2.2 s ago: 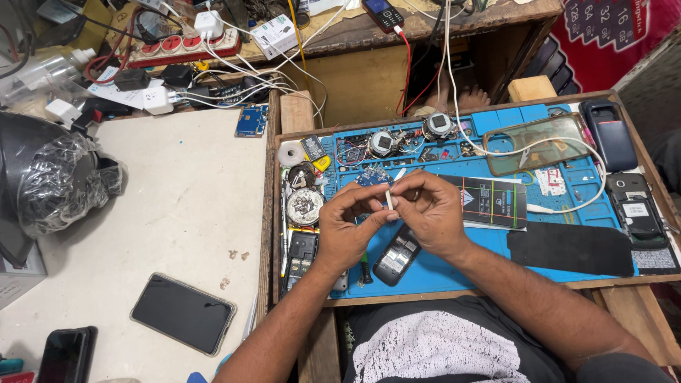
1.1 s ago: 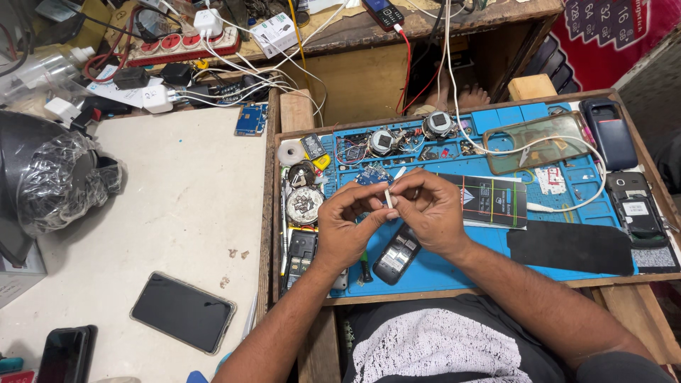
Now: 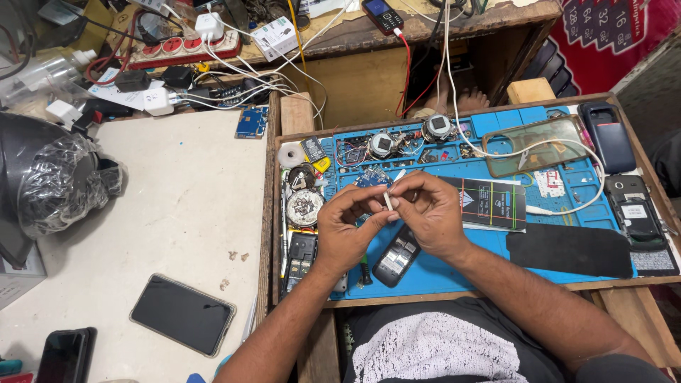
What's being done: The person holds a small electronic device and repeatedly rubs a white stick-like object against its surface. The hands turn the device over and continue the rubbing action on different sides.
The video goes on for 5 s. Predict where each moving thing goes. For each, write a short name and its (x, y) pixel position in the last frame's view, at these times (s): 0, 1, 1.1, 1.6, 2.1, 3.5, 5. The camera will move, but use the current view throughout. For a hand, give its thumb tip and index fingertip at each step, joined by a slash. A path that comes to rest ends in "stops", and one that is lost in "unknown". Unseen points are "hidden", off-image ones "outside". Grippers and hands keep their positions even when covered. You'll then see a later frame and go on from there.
small white stick-like piece: (388, 201) (388, 202) (386, 199) (385, 195) (383, 196) (382, 195) (378, 190)
right hand: (393, 202)/(395, 194) (394, 202)/(395, 194) (394, 200)/(394, 191) (393, 193)/(389, 181) (394, 190)/(394, 182) (390, 191)/(384, 174) (389, 194)/(387, 184)

